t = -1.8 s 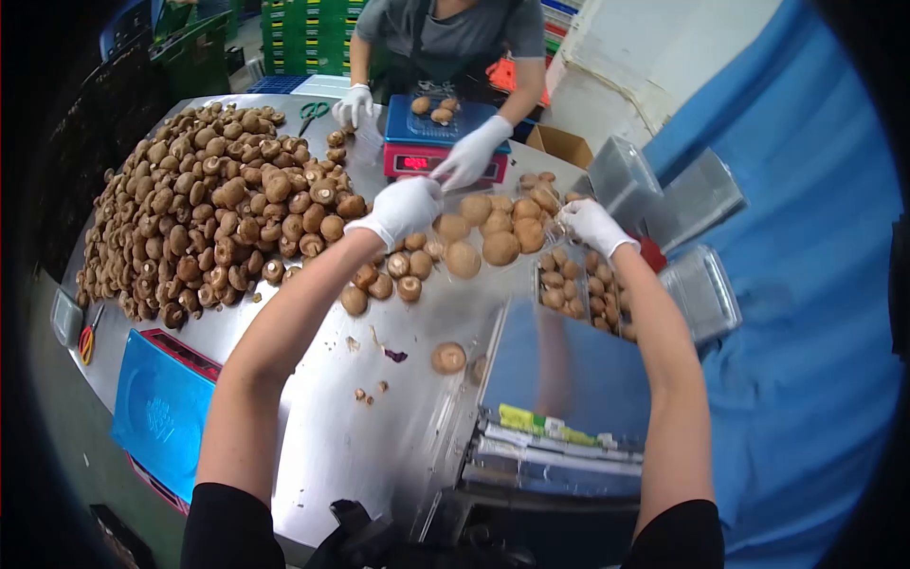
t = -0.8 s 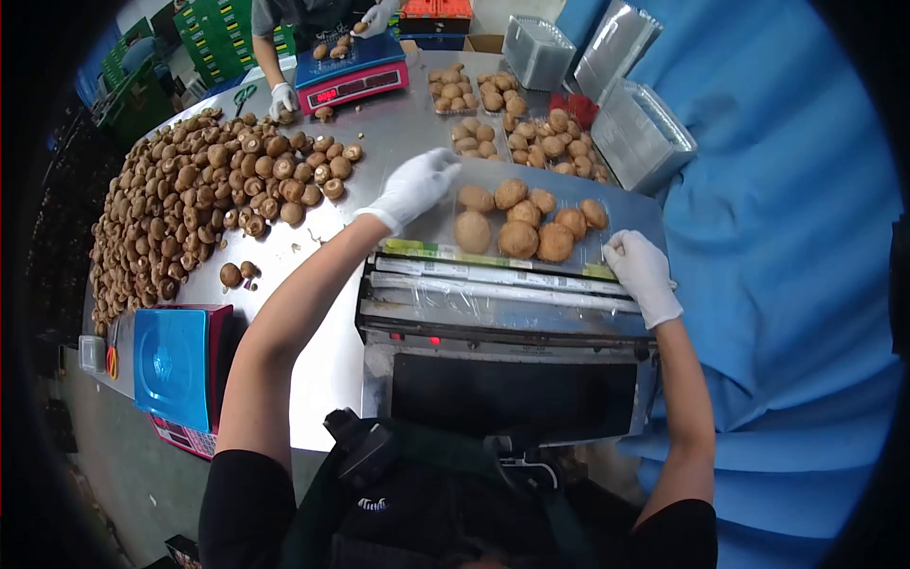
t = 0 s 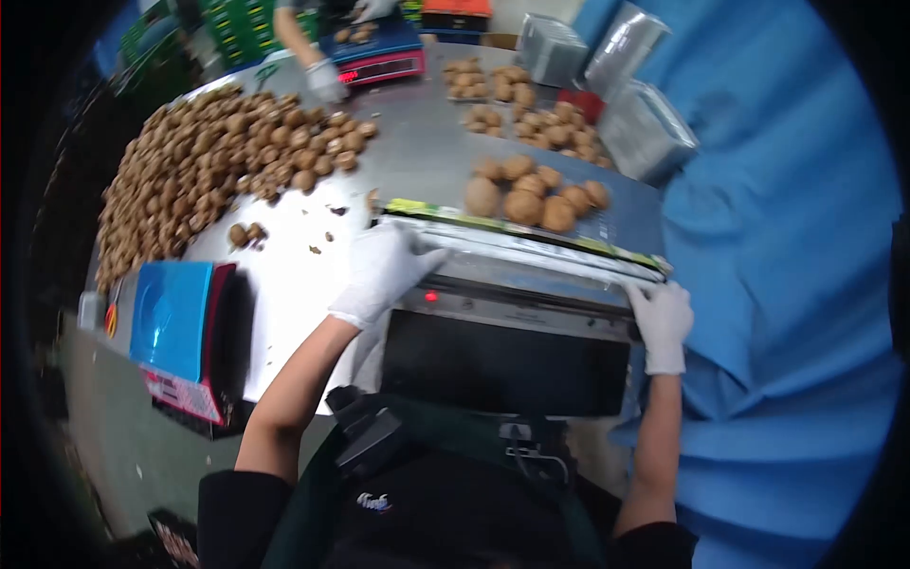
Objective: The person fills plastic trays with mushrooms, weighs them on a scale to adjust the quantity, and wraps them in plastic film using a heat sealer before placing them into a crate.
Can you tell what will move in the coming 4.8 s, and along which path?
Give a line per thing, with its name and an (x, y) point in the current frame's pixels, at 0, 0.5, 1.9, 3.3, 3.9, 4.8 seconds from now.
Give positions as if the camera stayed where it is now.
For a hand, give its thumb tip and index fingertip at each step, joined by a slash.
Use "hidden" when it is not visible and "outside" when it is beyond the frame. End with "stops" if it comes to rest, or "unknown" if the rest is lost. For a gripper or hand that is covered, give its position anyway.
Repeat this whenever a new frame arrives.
clear plastic tray of mushrooms: (536, 196) (536, 196) (543, 220) (549, 243) (511, 356) (529, 397)
clear plastic wrapping film: (526, 273) (513, 311) (537, 226) (547, 245) (509, 348) (522, 271)
left hand: (440, 253)/(414, 256) (385, 291)/(372, 308) (479, 167)/(463, 183) (454, 198)/(449, 192) (414, 312)/(418, 323) (461, 378)/(470, 356)
right hand: (634, 287)/(654, 297) (648, 362)/(657, 380) (618, 210)/(626, 220) (649, 262)/(642, 273) (610, 357)/(611, 362) (565, 376)/(554, 363)

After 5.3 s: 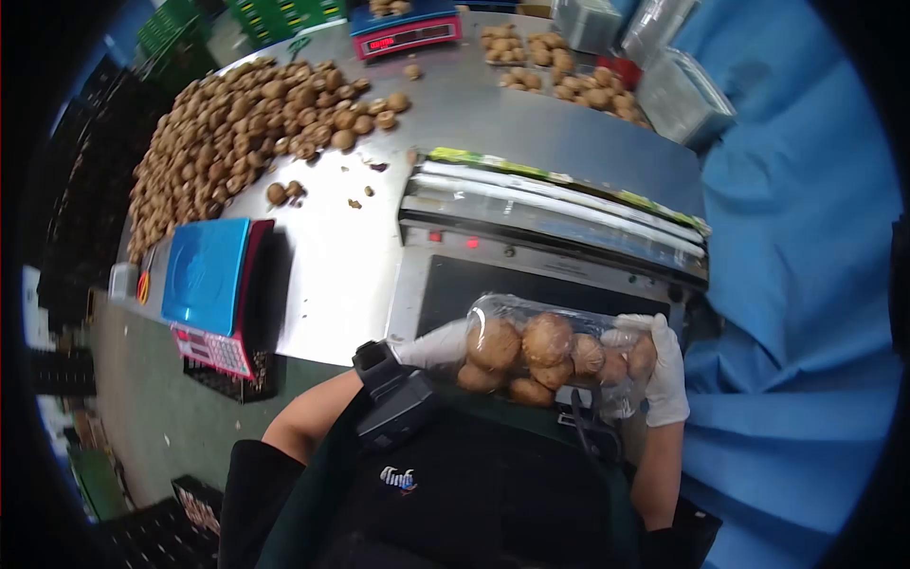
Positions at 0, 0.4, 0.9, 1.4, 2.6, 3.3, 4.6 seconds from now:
clear plastic tray of mushrooms: (557, 358) (482, 307) (529, 434) outside hidden hidden hidden
left hand: (500, 332)/(520, 327) (422, 216)/(459, 238) (535, 265)/(575, 298) (578, 466)/(575, 472) (507, 380)/(518, 393) (575, 65)/(572, 68) (584, 105)/(579, 107)
right hand: (663, 315)/(619, 322) (602, 258)/(565, 268) (562, 395)/(580, 383) outside outside (672, 118)/(672, 127) (641, 135)/(638, 139)

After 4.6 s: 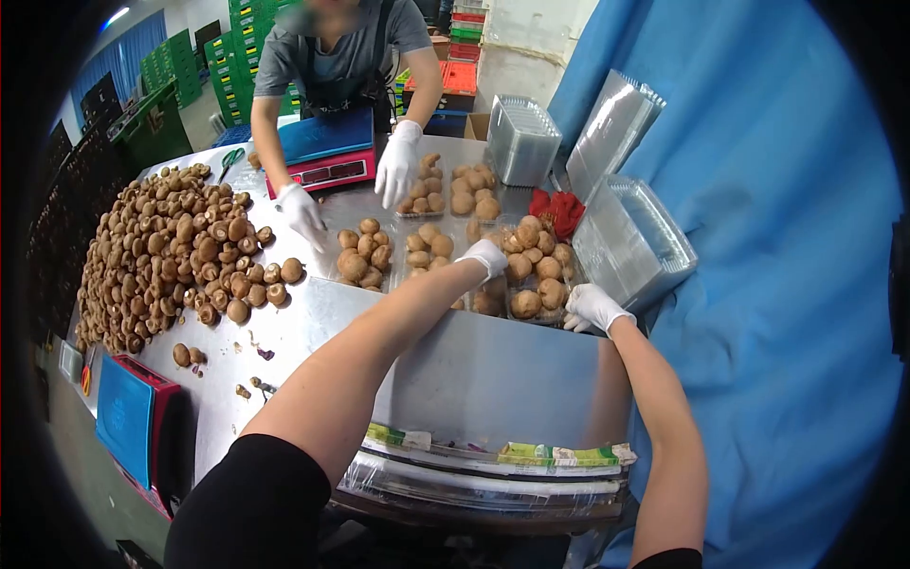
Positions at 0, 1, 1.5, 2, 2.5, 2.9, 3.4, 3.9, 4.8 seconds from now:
clear plastic tray of mushrooms: (537, 270) (459, 361) (423, 395) (405, 389) (431, 390) (437, 388) (425, 384) (414, 390) (447, 388)
brown mushroom: hidden (418, 346) (379, 392) (382, 386) (446, 340) (463, 351) (430, 374) (416, 377) hidden
left hand: (502, 266)/(498, 266) (433, 430)/(444, 427) (318, 405)/(321, 394) (360, 417)/(360, 398) (369, 411)/(381, 392) (382, 407)/(397, 382) (386, 401)/(379, 399) (373, 412)/(385, 389) (369, 408)/(378, 372)
right hand: (568, 307)/(565, 311) (539, 343)/(535, 339) (500, 383)/(494, 350) (403, 406)/(395, 366) (447, 359)/(465, 323) (464, 371)/(480, 337) (429, 390)/(445, 353) (418, 393)/(433, 354) (526, 376)/(517, 342)

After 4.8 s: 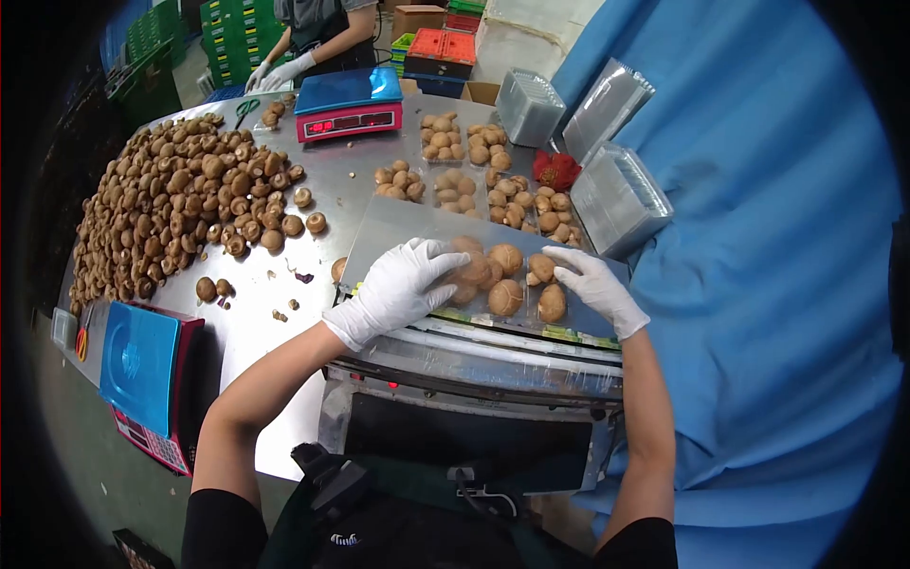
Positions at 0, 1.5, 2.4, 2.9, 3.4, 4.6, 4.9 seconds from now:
small brown mushroom: hidden (152, 345) (114, 348) stops
large brown mushroom: hidden hidden (210, 161) (198, 186) (572, 255) (533, 272) (535, 271)
left hand: (450, 290)/(463, 256) (99, 348)/(111, 335) (89, 399)/(98, 402) (71, 287)/(78, 278) (253, 265)/(268, 254) (410, 245)/(400, 231) (422, 256)/(419, 265)
right hand: (560, 271)/(553, 246) (226, 284)/(220, 254) (197, 152)/(206, 156) (165, 178)/(179, 171) (564, 266)/(574, 246) (587, 272)/(590, 267) (571, 279)/(567, 293)

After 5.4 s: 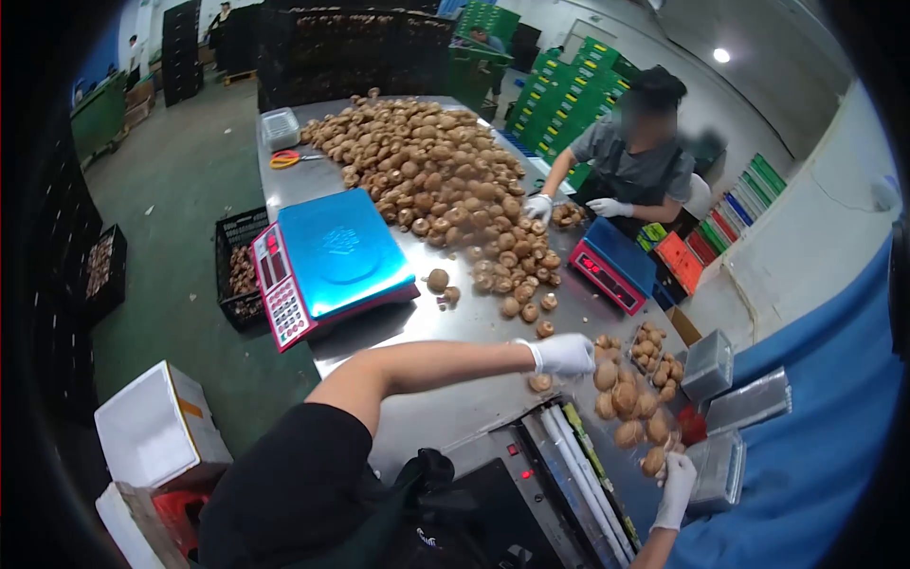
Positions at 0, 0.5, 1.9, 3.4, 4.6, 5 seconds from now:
clear plastic tray of mushrooms: (634, 410) (419, 263) (358, 254) (632, 470) stops
clear plastic wrapping film: (576, 491) hidden hidden (580, 501) (612, 469) (617, 470)
large brown mushroom: (658, 428) (448, 266) (390, 250) (651, 485) stops
left hand: (590, 368)/(587, 369) (353, 236)/(352, 242) (305, 240)/(308, 236) (555, 432)/(546, 423) (642, 419)/(638, 422) (631, 413)/(623, 420)
right hand: (671, 454)/(665, 458) (481, 284)/(480, 289) (418, 272)/(419, 274) outside (671, 483)/(666, 476) (674, 490)/(660, 492)

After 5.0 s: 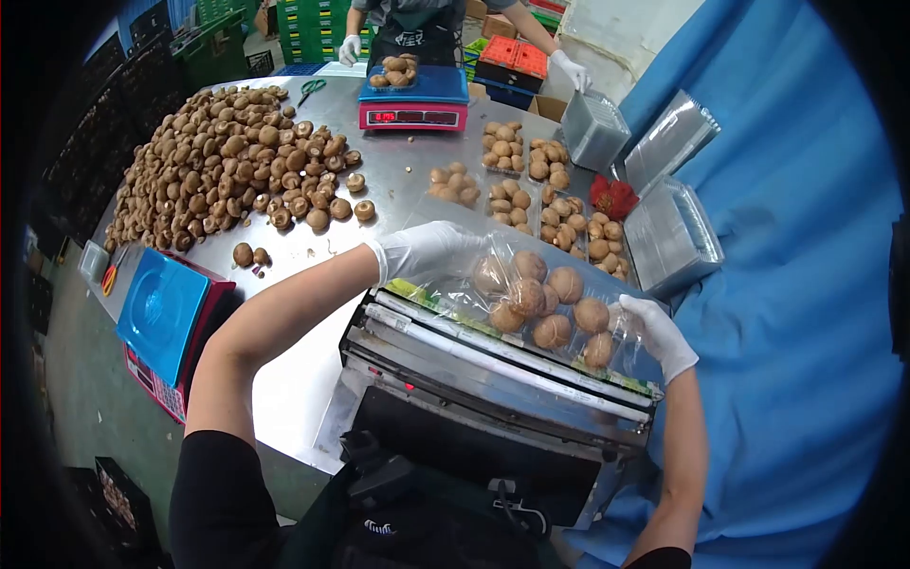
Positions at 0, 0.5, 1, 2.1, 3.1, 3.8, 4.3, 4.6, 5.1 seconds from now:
clear plastic tray of mushrooms: (545, 304) (545, 306) (536, 379) (478, 479) (417, 552) hidden outside outside outside
clear plastic wrapping film: (533, 310) (535, 311) (528, 378) (518, 383) stops
large brown mushroom: (591, 314) (586, 312) (600, 393) (531, 494) outside hidden hidden hidden hidden
left hand: (485, 242)/(487, 254) (462, 249)/(464, 267) (463, 301)/(458, 332) (414, 431)/(422, 444) (419, 483)/(449, 486) outside outside outside outside
right hand: (624, 297)/(608, 306) (634, 328)/(620, 343) (659, 395)/(638, 420) (531, 477)/(514, 466) outside unknown

